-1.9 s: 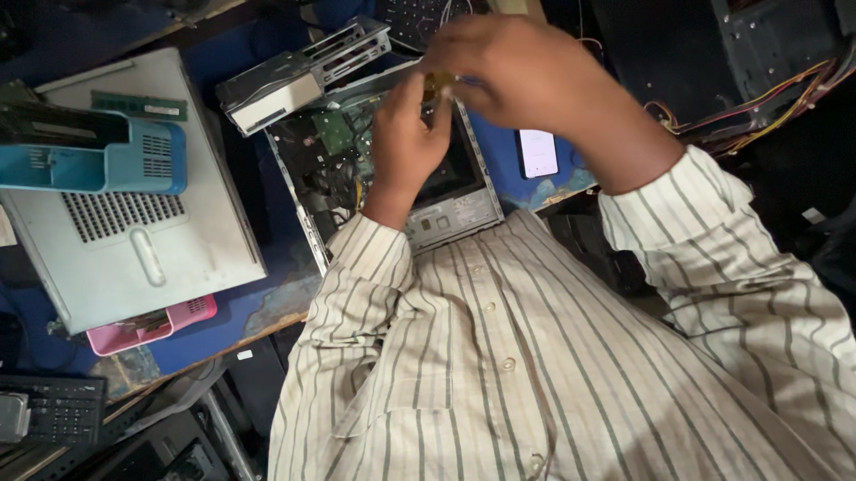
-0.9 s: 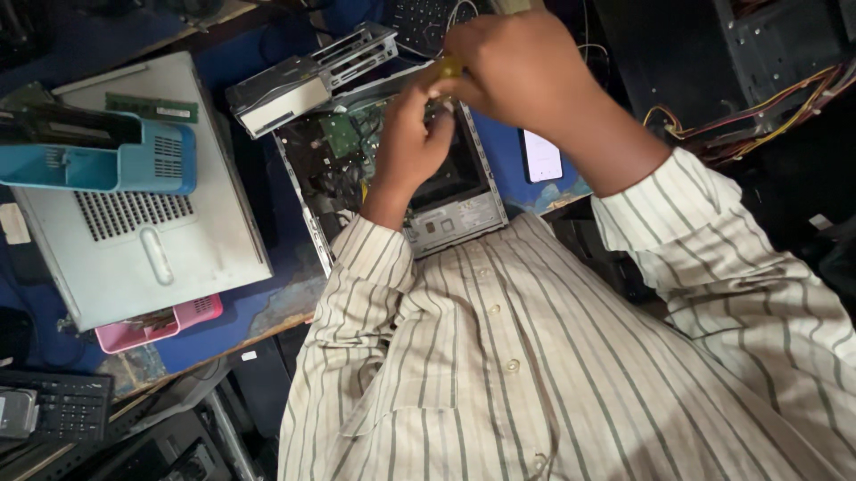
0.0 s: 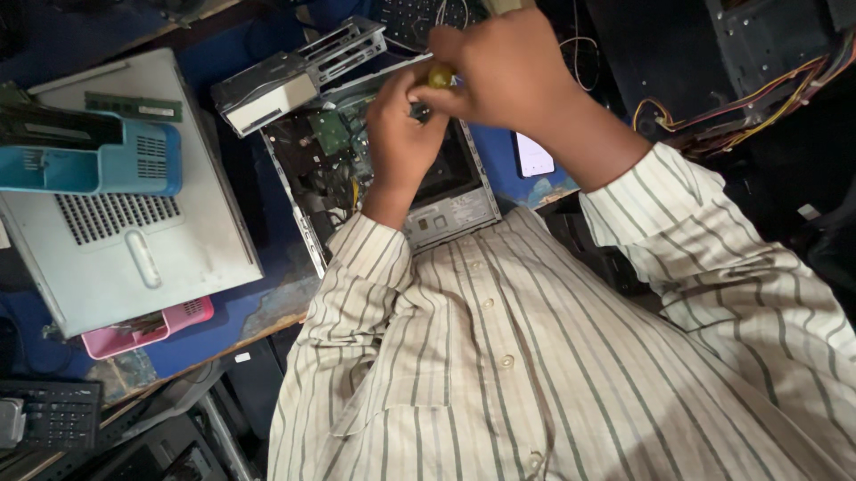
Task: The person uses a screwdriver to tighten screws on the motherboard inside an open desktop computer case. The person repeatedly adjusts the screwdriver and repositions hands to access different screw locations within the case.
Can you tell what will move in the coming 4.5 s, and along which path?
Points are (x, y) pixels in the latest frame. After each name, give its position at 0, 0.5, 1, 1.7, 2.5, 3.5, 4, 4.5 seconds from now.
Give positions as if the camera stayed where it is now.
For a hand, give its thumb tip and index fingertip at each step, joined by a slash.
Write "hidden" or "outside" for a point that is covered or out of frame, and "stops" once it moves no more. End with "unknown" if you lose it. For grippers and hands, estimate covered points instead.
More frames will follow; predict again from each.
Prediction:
yellow-handled screwdriver: (439, 77) (423, 87) (421, 77) (416, 76) (420, 90) (430, 89) (429, 101) (441, 88)
left hand: (443, 94)/(433, 66) (438, 94)/(430, 76) (433, 93)/(409, 55) (426, 93)/(410, 50) (430, 102)/(420, 80) (444, 108)/(426, 78) (441, 102)/(426, 63) (447, 98)/(430, 66)
right hand: (422, 98)/(443, 59) (437, 88)/(410, 66) (427, 105)/(420, 63) (419, 104)/(420, 57) (438, 106)/(417, 78) (425, 116)/(443, 78) (444, 105)/(429, 77) (446, 110)/(437, 77)

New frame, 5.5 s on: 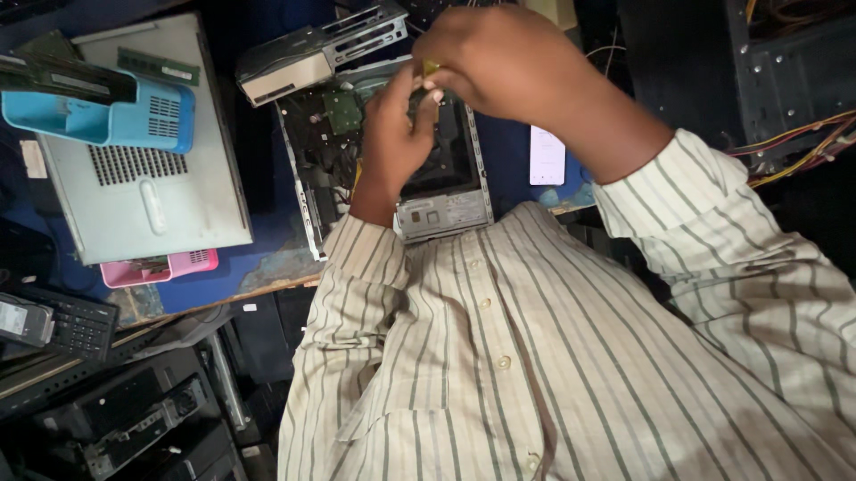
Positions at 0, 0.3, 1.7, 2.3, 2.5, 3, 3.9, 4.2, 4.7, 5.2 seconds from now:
yellow-handled screwdriver: (427, 72) (427, 79) (422, 78) (424, 76) (422, 80) (414, 92) (419, 91) (429, 97) (431, 80) (421, 86)
left hand: (436, 93)/(424, 54) (444, 95)/(431, 76) (441, 101)/(431, 78) (435, 99)/(426, 71) (432, 100)/(422, 83) (422, 115)/(413, 78) (437, 117)/(419, 88) (430, 115)/(416, 83) (441, 111)/(429, 78) (432, 100)/(422, 75)
right hand: (431, 88)/(426, 61) (403, 101)/(445, 58) (403, 105)/(435, 68) (413, 95)/(410, 74) (395, 104)/(436, 69) (410, 114)/(413, 80) (399, 115)/(424, 88) (405, 120)/(422, 80) (415, 102)/(442, 69) (424, 106)/(412, 77)

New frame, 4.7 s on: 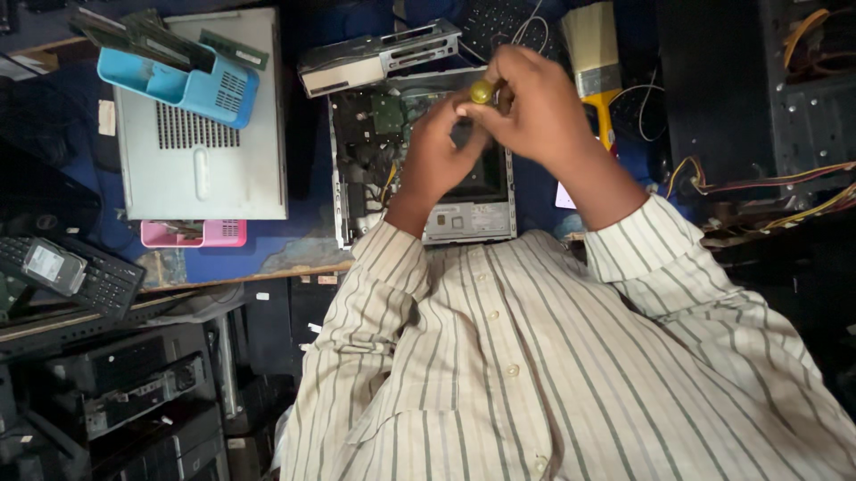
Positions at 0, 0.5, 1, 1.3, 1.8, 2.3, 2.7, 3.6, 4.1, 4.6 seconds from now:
yellow-handled screwdriver: (480, 94) (470, 98) (479, 100) (477, 108) (482, 108) (482, 104) (489, 109) (491, 93) (503, 80) (495, 82)
left hand: (484, 124)/(477, 92) (477, 113)/(471, 89) (482, 122)/(481, 97) (481, 120)/(481, 97) (485, 125)/(482, 101) (487, 126)/(482, 97) (487, 123)/(486, 100) (495, 103)/(490, 75) (501, 105)/(498, 82) (500, 110)/(497, 91)
right hand: (463, 112)/(493, 85) (472, 116)/(465, 88) (456, 118)/(493, 95) (478, 115)/(471, 94) (455, 123)/(493, 99) (470, 123)/(491, 96) (479, 125)/(496, 94) (496, 108)/(493, 79) (486, 96)/(520, 75) (482, 96)/(509, 77)

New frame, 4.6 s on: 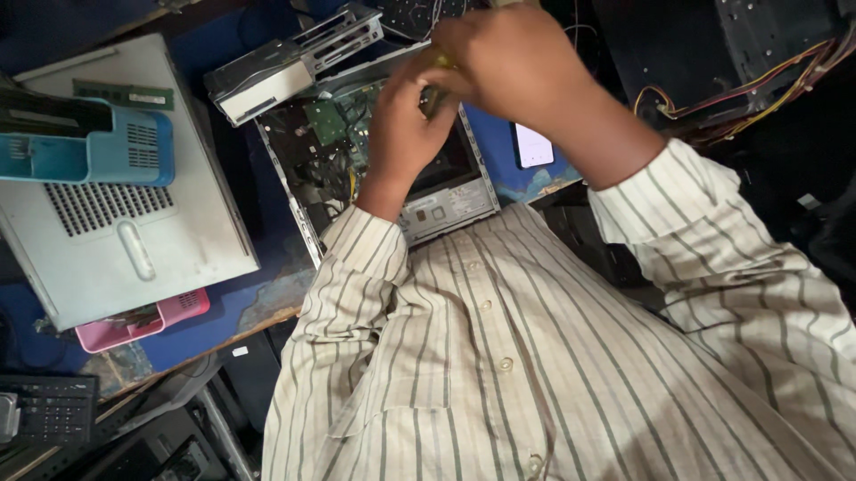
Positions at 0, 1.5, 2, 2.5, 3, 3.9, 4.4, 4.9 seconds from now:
yellow-handled screwdriver: (443, 64) (430, 67) (426, 80) (438, 71) (428, 65) (424, 66) (421, 62) (415, 71)
left hand: (454, 91)/(446, 72) (448, 96)/(433, 64) (440, 89)/(425, 75) (447, 91)/(436, 63) (440, 92)/(431, 64) (436, 85)/(425, 63) (424, 83)/(411, 38) (422, 87)/(410, 56)
right hand: (433, 82)/(456, 56) (422, 87)/(445, 55) (433, 90)/(422, 55) (417, 89)/(453, 57) (414, 88)/(440, 54) (413, 73)/(441, 45) (433, 66)/(421, 48) (418, 92)/(423, 54)

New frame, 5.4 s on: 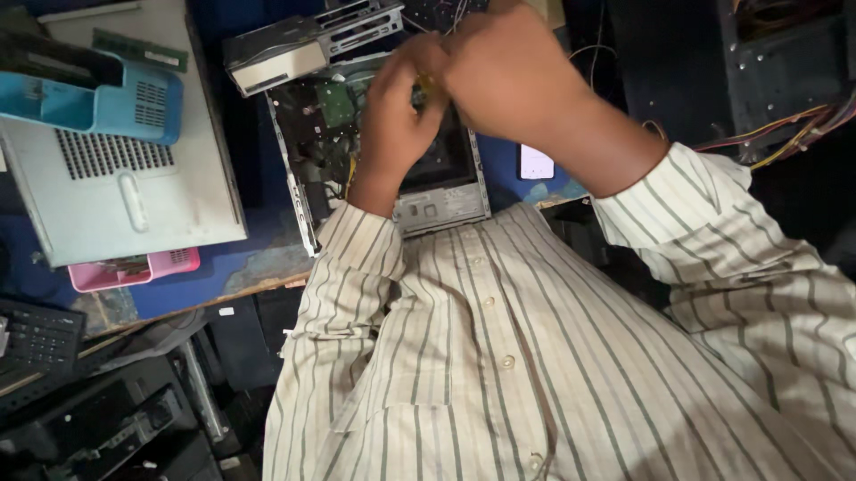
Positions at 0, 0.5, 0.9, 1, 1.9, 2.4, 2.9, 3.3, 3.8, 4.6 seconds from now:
yellow-handled screwdriver: (428, 83) (417, 66) (428, 79) (427, 97) (439, 99) (442, 84) (437, 71) (437, 68) (437, 81) (436, 77)
left hand: (444, 88)/(428, 54) (431, 88)/(426, 61) (441, 78)/(434, 54) (444, 85)/(430, 59) (456, 87)/(439, 71) (457, 87)/(440, 55) (445, 75)/(424, 38) (445, 80)/(432, 53) (453, 83)/(428, 36) (452, 86)/(421, 34)
right hand: (452, 80)/(438, 58) (410, 88)/(434, 58) (435, 76)/(447, 57) (425, 76)/(451, 57) (426, 72)/(467, 50) (438, 77)/(466, 49) (448, 79)/(443, 50) (422, 82)/(455, 53) (435, 79)/(452, 46) (432, 75)/(451, 49)

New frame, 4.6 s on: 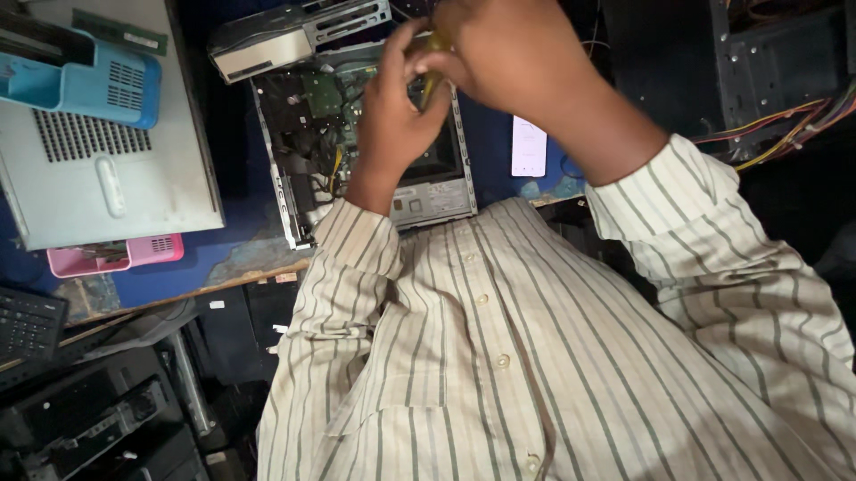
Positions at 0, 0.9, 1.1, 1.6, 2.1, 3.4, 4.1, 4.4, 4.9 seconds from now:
yellow-handled screwdriver: (432, 69) (435, 56) (441, 53) (402, 149) (367, 178) (405, 90) (419, 96) stops
left hand: (447, 79)/(416, 24) (447, 70)/(430, 51) (444, 71)/(434, 53) (408, 154)/(403, 141) (365, 182)/(353, 174) (416, 111)/(417, 88) (426, 111)/(430, 88) (425, 113)/(431, 87) (416, 117)/(431, 89)
right hand: (428, 66)/(447, 40) (410, 69)/(452, 41) (415, 77)/(457, 52) (508, 145)/(514, 154) (506, 208)/(510, 206) (392, 96)/(382, 54) (406, 101)/(402, 65) stops

